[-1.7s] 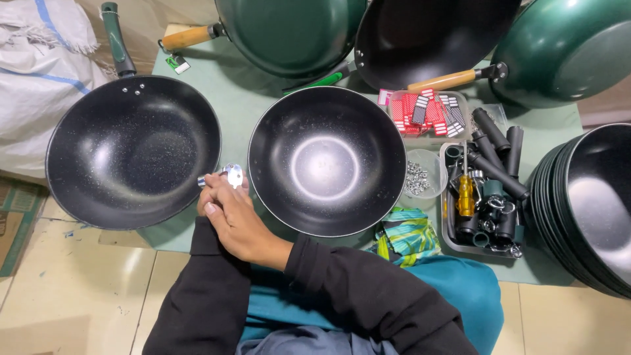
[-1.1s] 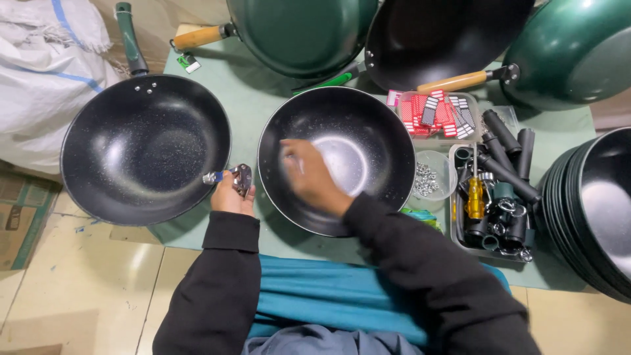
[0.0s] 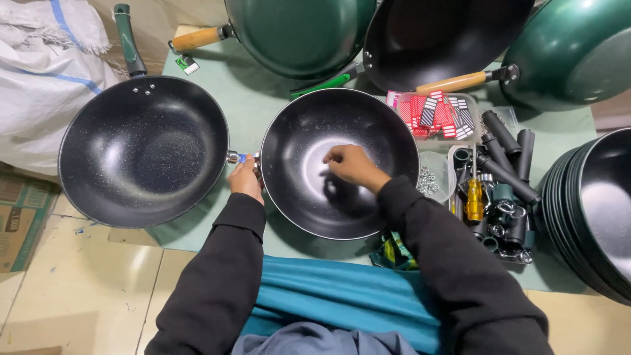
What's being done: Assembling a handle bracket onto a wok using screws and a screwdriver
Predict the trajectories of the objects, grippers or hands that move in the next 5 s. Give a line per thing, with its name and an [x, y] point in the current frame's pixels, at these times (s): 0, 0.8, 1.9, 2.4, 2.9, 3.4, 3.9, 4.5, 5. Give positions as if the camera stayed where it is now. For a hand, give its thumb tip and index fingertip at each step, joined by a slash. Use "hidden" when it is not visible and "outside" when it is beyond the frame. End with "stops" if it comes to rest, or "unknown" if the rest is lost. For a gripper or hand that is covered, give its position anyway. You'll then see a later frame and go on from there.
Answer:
left hand: [253, 153]/[258, 156] [255, 156]/[256, 158] [256, 157]/[260, 160] [256, 172]/[254, 157] [256, 172]/[250, 160] [256, 168]/[254, 159] [254, 174]/[251, 169] [252, 167]/[254, 166] [257, 167]/[252, 163]
right hand: [330, 162]/[325, 161] [274, 157]/[271, 152] [271, 157]/[269, 154] [269, 154]/[257, 148] [271, 155]/[256, 150] [272, 154]/[259, 153] [273, 155]/[267, 141] [272, 153]/[273, 152] [272, 153]/[272, 152]

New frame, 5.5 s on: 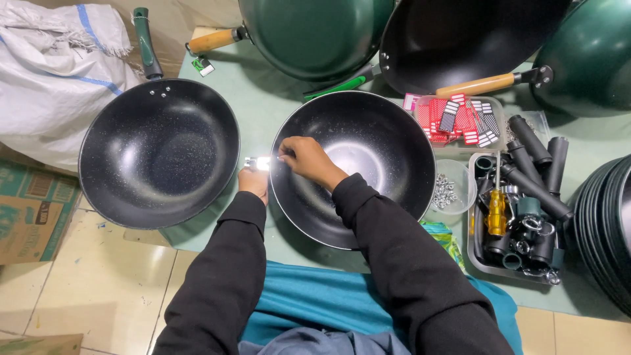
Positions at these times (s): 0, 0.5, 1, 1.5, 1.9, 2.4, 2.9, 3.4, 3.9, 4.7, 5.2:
left hand: [269, 168]/[266, 167] [268, 169]/[267, 168] [279, 166]/[273, 159] [260, 163]/[259, 162] [276, 163]/[269, 159] [272, 164]/[268, 160] [273, 161]/[272, 156] [270, 170]/[275, 151] [276, 166]/[274, 149] [276, 164]/[271, 157] [267, 165]/[261, 161]

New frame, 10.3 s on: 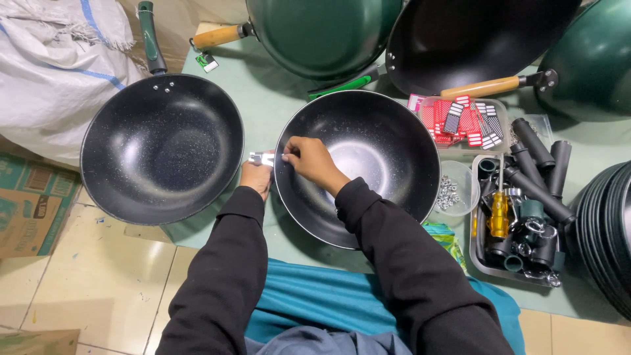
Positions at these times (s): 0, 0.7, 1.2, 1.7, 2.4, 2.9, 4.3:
yellow-handled screwdriver: [500, 204] [500, 204] [500, 204] [500, 204] [500, 204] [500, 204] [496, 219]
right hand: [286, 156]/[287, 154] [287, 146]/[289, 154] [286, 154]/[288, 156] [288, 151]/[290, 158] [285, 156]/[286, 153] [285, 155]/[288, 153] [497, 185]/[500, 192]

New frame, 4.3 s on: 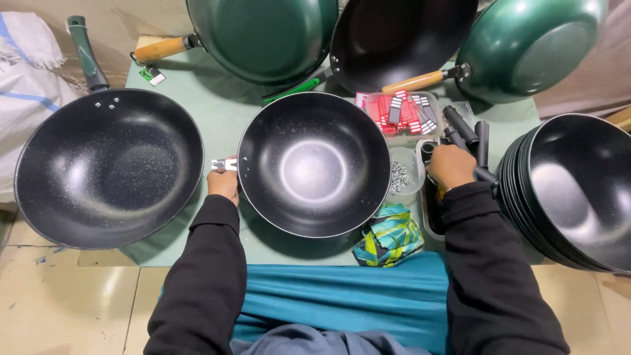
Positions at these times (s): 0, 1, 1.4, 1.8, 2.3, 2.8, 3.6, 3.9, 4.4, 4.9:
yellow-handled screwdriver: [441, 191] [442, 182] [450, 136] [382, 148] [306, 154] [294, 158] [293, 152] [293, 155] [293, 156] [379, 124]
left hand: [244, 165]/[236, 161] [240, 163]/[236, 162] [237, 161]/[236, 163] [244, 165]/[235, 164] [241, 171]/[232, 168] [238, 175]/[229, 172] [235, 172]/[230, 171] [239, 162]/[235, 163] stops
right hand: [438, 163]/[441, 169] [442, 156]/[450, 160] [454, 125]/[456, 134] [372, 133]/[366, 137] [304, 163]/[292, 153] [297, 166]/[283, 156] [293, 161]/[292, 148] [300, 166]/[297, 153] [300, 165]/[292, 150] [387, 134]/[387, 125]

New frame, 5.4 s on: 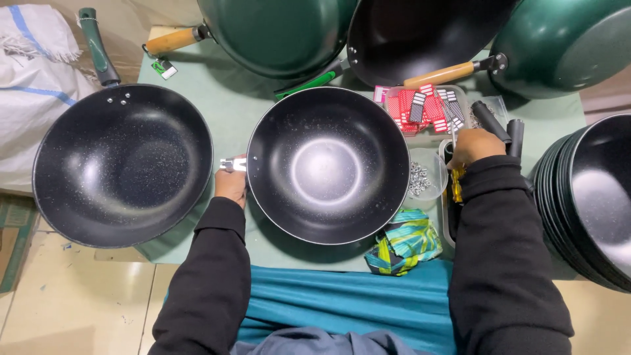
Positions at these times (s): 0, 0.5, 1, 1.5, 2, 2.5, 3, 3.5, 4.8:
green wok with black interior, no handle: [328, 166] [328, 166] [328, 163] [324, 164] [322, 171] [373, 170] [372, 170] [369, 168] [360, 183]
metal handle bracket: [234, 165] [234, 163] [235, 163] [233, 162] [255, 155] [411, 138] [430, 142] [425, 151] [410, 174]
left hand: [244, 163]/[248, 163] [245, 167]/[242, 168] [257, 167]/[252, 162] [251, 163]/[247, 156] [257, 151]/[251, 149] [388, 124]/[391, 125] [415, 133]/[406, 132] [416, 137]/[411, 142] [399, 162]/[389, 160]
right hand: [452, 163]/[464, 152] [323, 158]/[322, 157] [243, 201]/[261, 150] [249, 196]/[257, 158] [281, 211]/[262, 156] [401, 183]/[397, 144] [412, 159]/[408, 143] [411, 168]/[409, 154] [390, 194]/[385, 173]

